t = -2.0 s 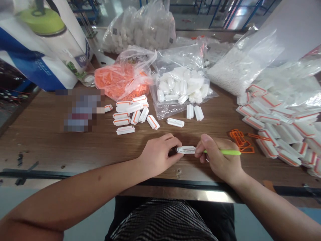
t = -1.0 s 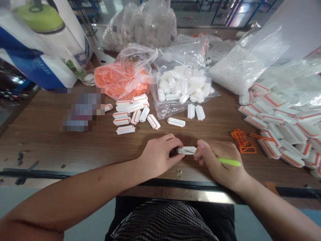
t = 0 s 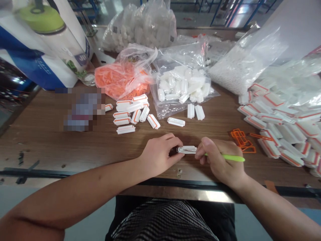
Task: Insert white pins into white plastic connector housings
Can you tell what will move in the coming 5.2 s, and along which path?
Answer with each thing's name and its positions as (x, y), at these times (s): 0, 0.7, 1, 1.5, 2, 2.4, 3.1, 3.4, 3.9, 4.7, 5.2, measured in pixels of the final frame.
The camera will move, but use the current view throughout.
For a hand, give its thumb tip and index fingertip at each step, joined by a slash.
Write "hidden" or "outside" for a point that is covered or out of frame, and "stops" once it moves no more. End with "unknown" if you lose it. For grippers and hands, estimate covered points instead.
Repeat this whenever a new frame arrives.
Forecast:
green-handled pick tool: (225, 157) (224, 154) (226, 154) (226, 152) (223, 157) (223, 155) (224, 155) (230, 153) (232, 154) (229, 153) (223, 148)
right hand: (202, 139)/(197, 159) (202, 136)/(197, 156) (204, 136)/(199, 156) (204, 134)/(200, 154) (203, 141)/(199, 159) (202, 138)/(198, 157) (203, 137)/(198, 155) (207, 135)/(201, 155) (209, 136)/(202, 156) (208, 136)/(201, 155) (203, 131)/(199, 151)

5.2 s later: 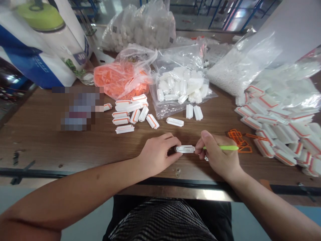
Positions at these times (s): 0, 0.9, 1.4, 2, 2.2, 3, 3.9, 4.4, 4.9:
green-handled pick tool: (221, 147) (229, 150) (223, 152) (223, 152) (222, 149) (224, 151) (219, 148) (228, 146) (222, 147)

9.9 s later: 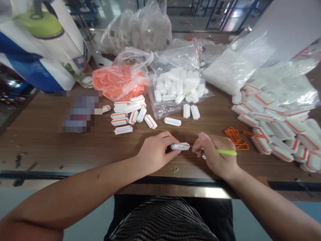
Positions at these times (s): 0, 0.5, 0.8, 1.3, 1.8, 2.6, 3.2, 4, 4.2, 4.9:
green-handled pick tool: (219, 151) (222, 148) (225, 148) (220, 146) (221, 149) (221, 147) (220, 147) (220, 147) (217, 150) (223, 149)

